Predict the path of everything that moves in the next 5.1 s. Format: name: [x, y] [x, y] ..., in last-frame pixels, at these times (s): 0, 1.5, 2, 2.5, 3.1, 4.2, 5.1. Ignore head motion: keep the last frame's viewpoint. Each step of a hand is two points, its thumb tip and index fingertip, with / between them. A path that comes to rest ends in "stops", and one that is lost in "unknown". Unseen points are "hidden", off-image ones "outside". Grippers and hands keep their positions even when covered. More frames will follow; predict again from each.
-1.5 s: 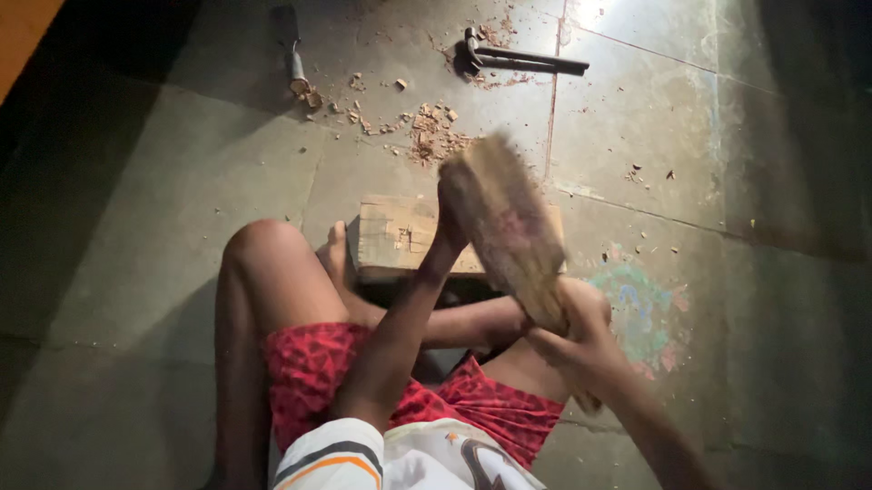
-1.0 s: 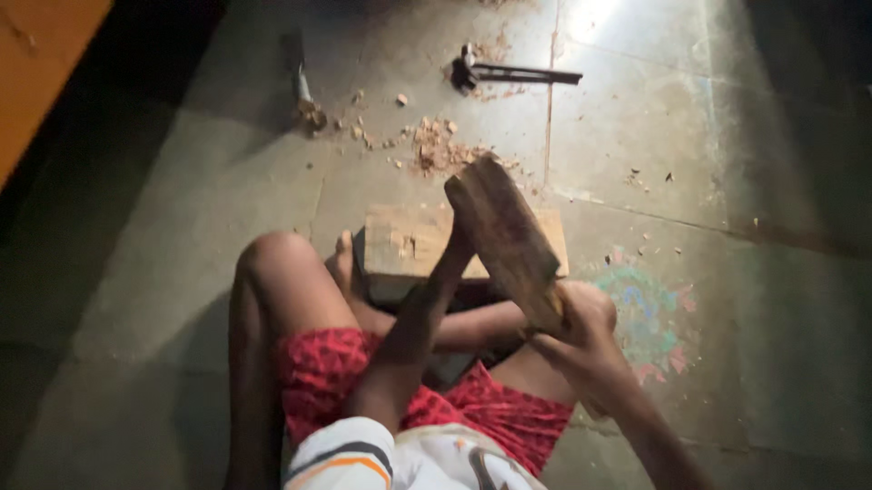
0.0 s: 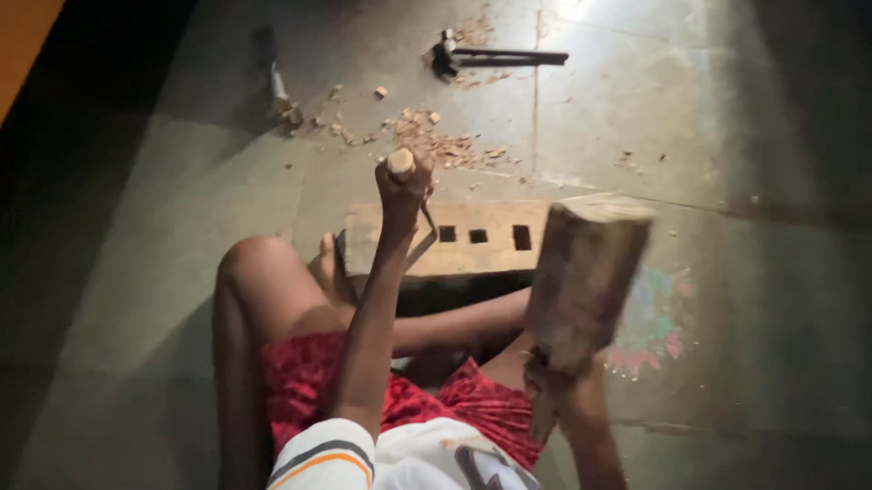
wooden mallet: [579, 306] [518, 308] [520, 308] [514, 309] [502, 246] [580, 253] [511, 286]
wooden-handled chisel: [409, 184] [441, 179] [441, 183] [446, 183] hidden [465, 186] [424, 150]
left hand: [431, 159]/[422, 171] [470, 164]/[460, 174] [468, 166]/[456, 182] [469, 174]/[461, 181] [471, 175]/[471, 176] [474, 194]/[473, 192] [441, 146]/[434, 134]
right hand: [531, 359]/[540, 349] [487, 343]/[495, 348] [495, 344]/[500, 348] [491, 349]/[497, 344] [503, 330]/[505, 304] [569, 359]/[582, 337] [498, 326]/[508, 314]

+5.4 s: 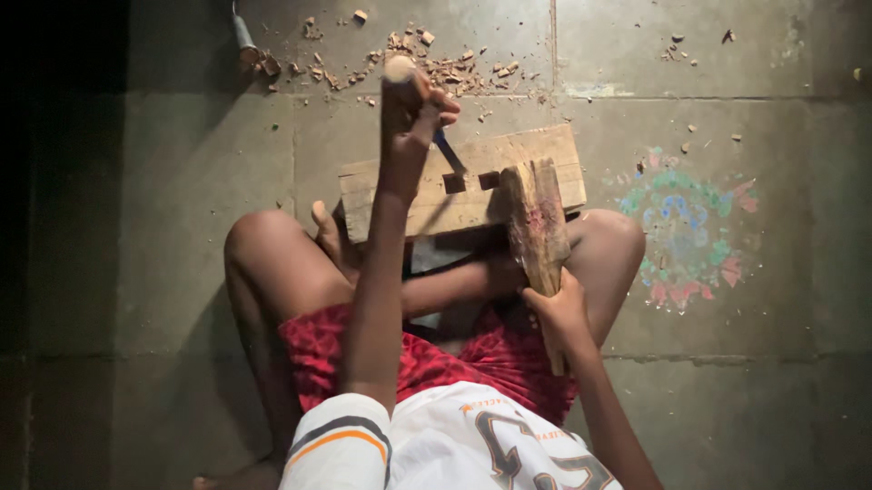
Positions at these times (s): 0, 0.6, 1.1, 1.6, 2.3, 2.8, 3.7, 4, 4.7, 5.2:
wooden mallet: [540, 242] [545, 239] [544, 239] [548, 237] [525, 254] [530, 243] [615, 259] [575, 271] [564, 271] [566, 267]
wooden-handled chisel: [422, 109] [428, 112] [444, 119] [491, 158] hidden hidden [469, 149] [484, 215] [442, 145] [442, 113]
left hand: [438, 90]/[434, 83] [452, 100]/[439, 82] [466, 116]/[457, 94] [514, 168]/[504, 136] [499, 153]/[502, 134] [511, 160]/[516, 138] [501, 132]/[496, 112] [514, 196]/[519, 189] [459, 116]/[473, 113] [448, 60]/[455, 56]
right hand: [524, 289]/[533, 274] [527, 287]/[538, 273] [529, 287]/[539, 273] [531, 287]/[542, 274] [513, 333]/[514, 303] [507, 314]/[513, 292] [570, 309]/[582, 303] [550, 322]/[569, 306] [546, 321]/[568, 301] [548, 316]/[568, 297]

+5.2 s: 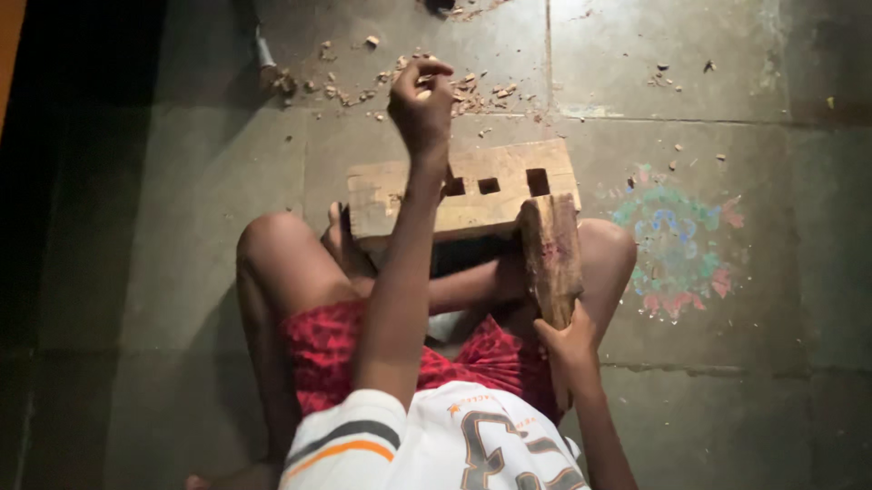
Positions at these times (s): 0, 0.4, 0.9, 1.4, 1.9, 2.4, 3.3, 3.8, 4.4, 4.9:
wooden mallet: [553, 275] [547, 273] [551, 267] [546, 264] [539, 264] [539, 267] [561, 233] [535, 223] [582, 248] [551, 262]
wooden-handled chisel: [435, 125] [394, 151] [368, 162] [388, 134] [416, 136] [499, 139] hidden hidden [391, 152] [405, 181]
left hand: [440, 78]/[447, 74] [393, 111]/[398, 106] [344, 106]/[342, 101] [409, 107]/[400, 103] [443, 117]/[429, 123] [520, 153]/[504, 115] [516, 159]/[510, 118] [506, 163]/[502, 138] [407, 144]/[393, 134] [418, 164]/[404, 151]
right hand: [537, 322]/[556, 304] [532, 317]/[552, 295] [535, 316]/[552, 299] [533, 312]/[552, 294] [527, 311]/[550, 297] [522, 317]/[548, 295] [550, 301]/[551, 284] [538, 302]/[540, 274] [548, 300]/[566, 286] [531, 306]/[541, 295]

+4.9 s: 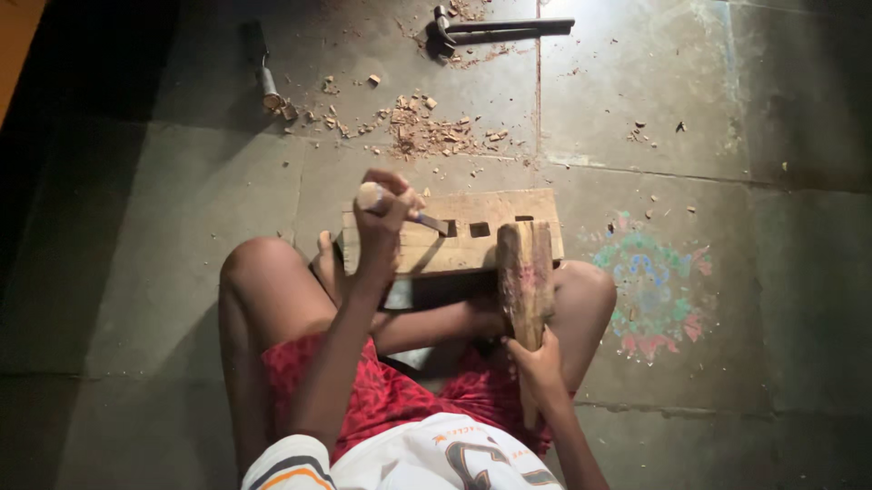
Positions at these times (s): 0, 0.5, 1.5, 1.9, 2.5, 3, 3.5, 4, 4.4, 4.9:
wooden mallet: [527, 299] [520, 294] [520, 294] [512, 265] [461, 262] [466, 271] [497, 251] [581, 324] [552, 328] [552, 332]
wooden-handled chisel: [399, 210] [442, 204] [415, 185] [421, 183] hidden hidden hidden [405, 194] [501, 214] [385, 191]
left hand: [413, 195]/[401, 183] [458, 209]/[451, 187] [433, 157]/[424, 171] [440, 165]/[434, 176] [463, 176]/[461, 188] [462, 181]/[464, 196] [497, 204]/[488, 206] [416, 176]/[406, 179] [550, 214]/[541, 200] [379, 152]/[369, 146]
right hand: [506, 340]/[515, 331] [495, 335]/[509, 328] [500, 335]/[509, 325] [489, 343]/[493, 319] [462, 337]/[473, 302] [454, 334]/[463, 312] [477, 326]/[488, 306] [541, 372]/[546, 380] [523, 370]/[530, 380] [522, 368]/[536, 373]

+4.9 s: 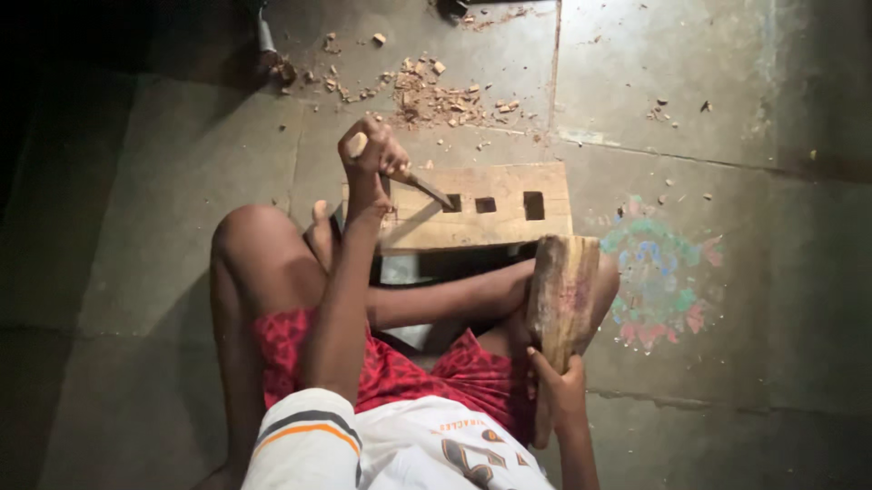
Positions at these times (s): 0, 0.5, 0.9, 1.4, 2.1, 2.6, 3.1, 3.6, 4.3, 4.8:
wooden mallet: [561, 316] [573, 303] [568, 302] [583, 299] [585, 317] [582, 325] [576, 334] [571, 330] [576, 323] [581, 326]
wooden-handled chisel: [398, 170] [522, 194] [596, 340] [593, 362] [598, 374] [597, 382] [590, 392] [585, 389] [586, 378] [592, 380]
wooden block with square holes: [459, 208] [459, 208] [459, 208] [459, 208] [480, 198] [468, 126] [446, 112] [445, 115] [479, 149] [492, 151]
left hand: [393, 130]/[383, 123] [584, 204]/[580, 181] [656, 387]/[647, 386] [579, 314]/[569, 261] [442, 241]/[441, 156] [437, 162]/[430, 80] [425, 138]/[417, 68] [431, 164]/[418, 78] [429, 188]/[435, 119] [448, 193]/[460, 130]
right hand: [531, 350]/[544, 356] [541, 341]/[549, 347] [562, 341]/[556, 340] [584, 337]/[548, 345] [593, 351]/[560, 362] [591, 361]/[555, 374] [585, 374]/[548, 390] [583, 366]/[551, 378] [585, 357]/[549, 370] [588, 356]/[551, 371]

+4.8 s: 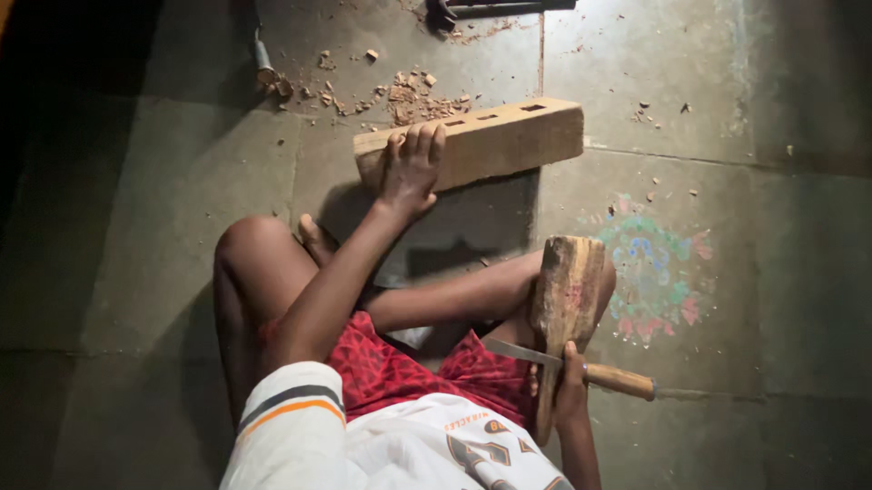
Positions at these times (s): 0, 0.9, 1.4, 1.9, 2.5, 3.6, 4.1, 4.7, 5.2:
wooden mallet: [567, 316] [561, 309] [563, 311] [554, 302] [552, 294] [550, 305] [549, 304] [555, 306] [559, 301]
wooden-handled chisel: [579, 369] [573, 369] [575, 370] [566, 363] [588, 343] [412, 157] [411, 146] [474, 154] [499, 162]
wooden block with square holes: [470, 146] [457, 173] [434, 207] stops
left hand: [429, 189]/[437, 126] [421, 227]/[415, 138] [390, 257]/[398, 166] [502, 310]/[503, 290] [608, 362]/[615, 341] [431, 159]/[422, 135] [437, 133]/[422, 118] [508, 167]/[495, 154] [514, 164]/[502, 166]
right hand: [575, 346]/[538, 362] [568, 345]/[534, 357] [570, 346]/[534, 362] [568, 339]/[536, 345] [546, 357]/[545, 345] [527, 339]/[528, 349] [527, 338]/[527, 347] [532, 340]/[534, 347] [525, 341]/[535, 344]

